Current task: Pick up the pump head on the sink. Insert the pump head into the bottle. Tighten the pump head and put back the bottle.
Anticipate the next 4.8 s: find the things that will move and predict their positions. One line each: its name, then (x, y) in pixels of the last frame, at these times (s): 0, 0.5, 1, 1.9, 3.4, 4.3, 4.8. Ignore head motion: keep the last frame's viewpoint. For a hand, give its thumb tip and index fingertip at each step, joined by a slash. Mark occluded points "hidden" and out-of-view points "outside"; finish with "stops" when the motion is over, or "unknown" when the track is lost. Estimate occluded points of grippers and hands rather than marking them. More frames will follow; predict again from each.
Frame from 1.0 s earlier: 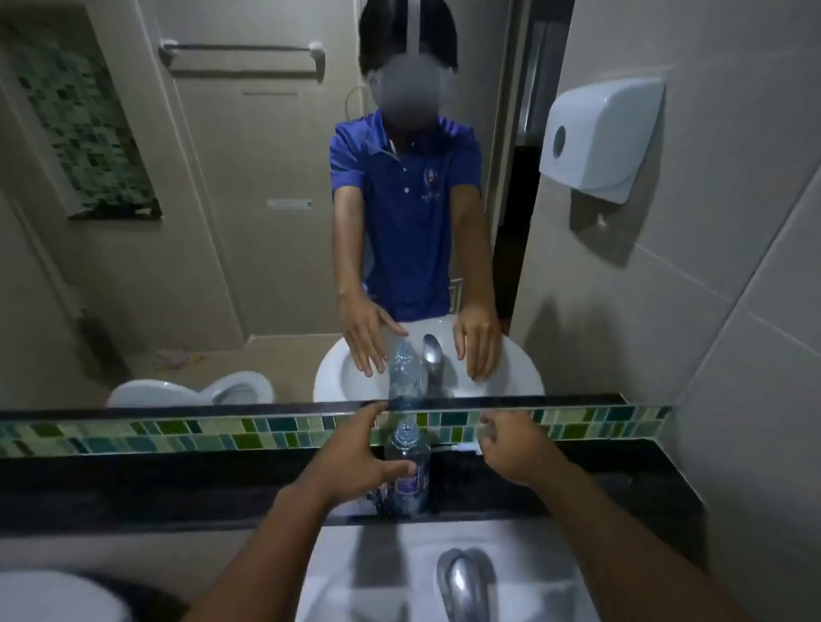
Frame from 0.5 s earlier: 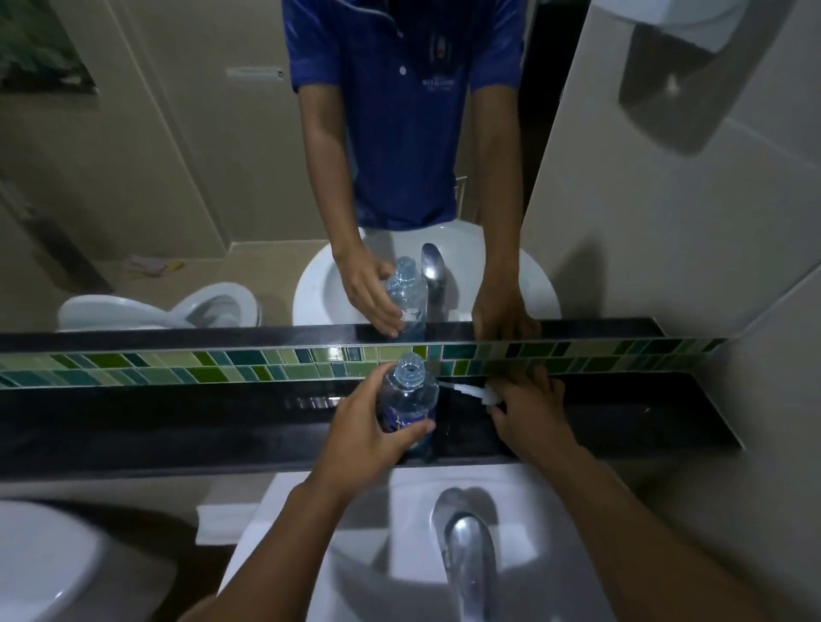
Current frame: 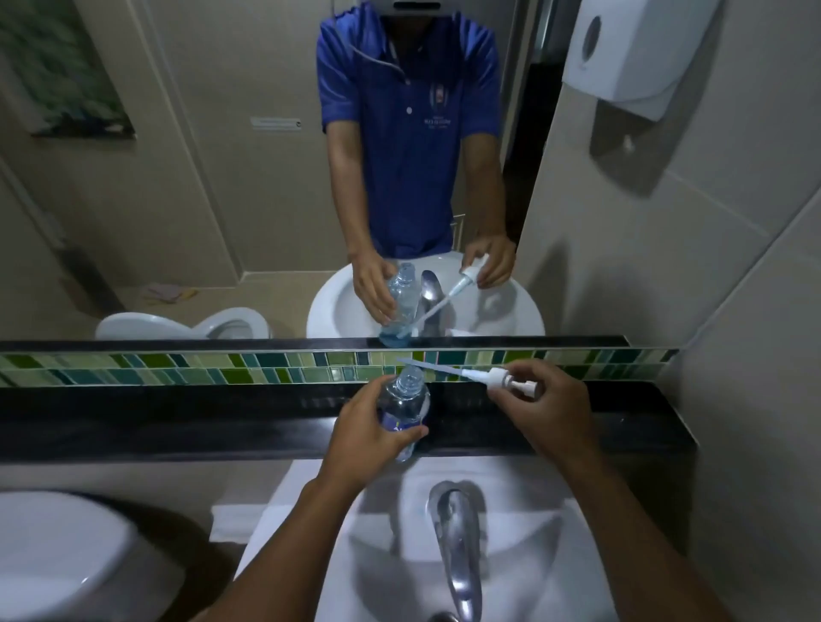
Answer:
clear bottle with blue label: (403, 413) (378, 428) (379, 454) (460, 522) (450, 584) (450, 621) (449, 611)
white pump head with tube: (498, 378) (588, 409) (605, 443) (513, 487) (501, 556) (496, 599) (495, 562)
left hand: (427, 436)/(401, 384) (399, 459)/(361, 388) (400, 488)/(367, 407) (486, 554)/(451, 460) (486, 620)/(447, 511) outside/(469, 556) outside/(458, 537)
right hand: (491, 391)/(503, 374) (576, 418)/(589, 405) (591, 450)/(608, 444) (489, 509)/(495, 454) (485, 576)/(484, 523) outside/(451, 553) (472, 597)/(471, 556)

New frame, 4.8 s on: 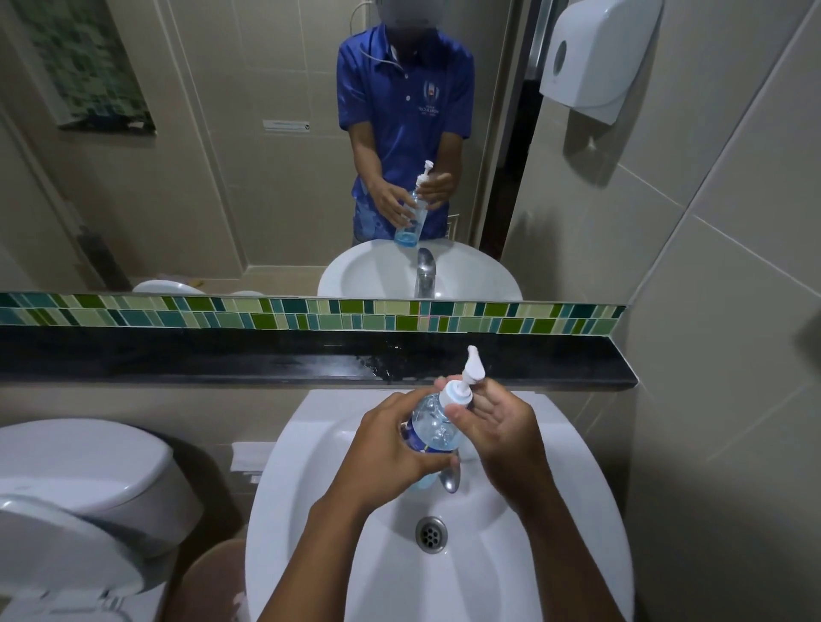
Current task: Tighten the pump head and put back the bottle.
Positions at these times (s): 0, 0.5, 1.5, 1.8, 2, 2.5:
clear bottle with blue label: (434, 430) (437, 434) (425, 411) (426, 344) (424, 328) (421, 321)
white pump head with tube: (463, 383) (467, 388) (445, 362) (452, 302) (441, 285) (426, 280)
left hand: (460, 457)/(441, 391) (461, 459)/(440, 392) (452, 428)/(423, 372) (454, 365)/(423, 321) (446, 343)/(423, 307) (436, 328)/(421, 299)
right hand: (448, 406)/(448, 379) (444, 400)/(458, 374) (442, 379)/(435, 365) (443, 322)/(451, 302) (433, 299)/(441, 284) (422, 295)/(428, 279)

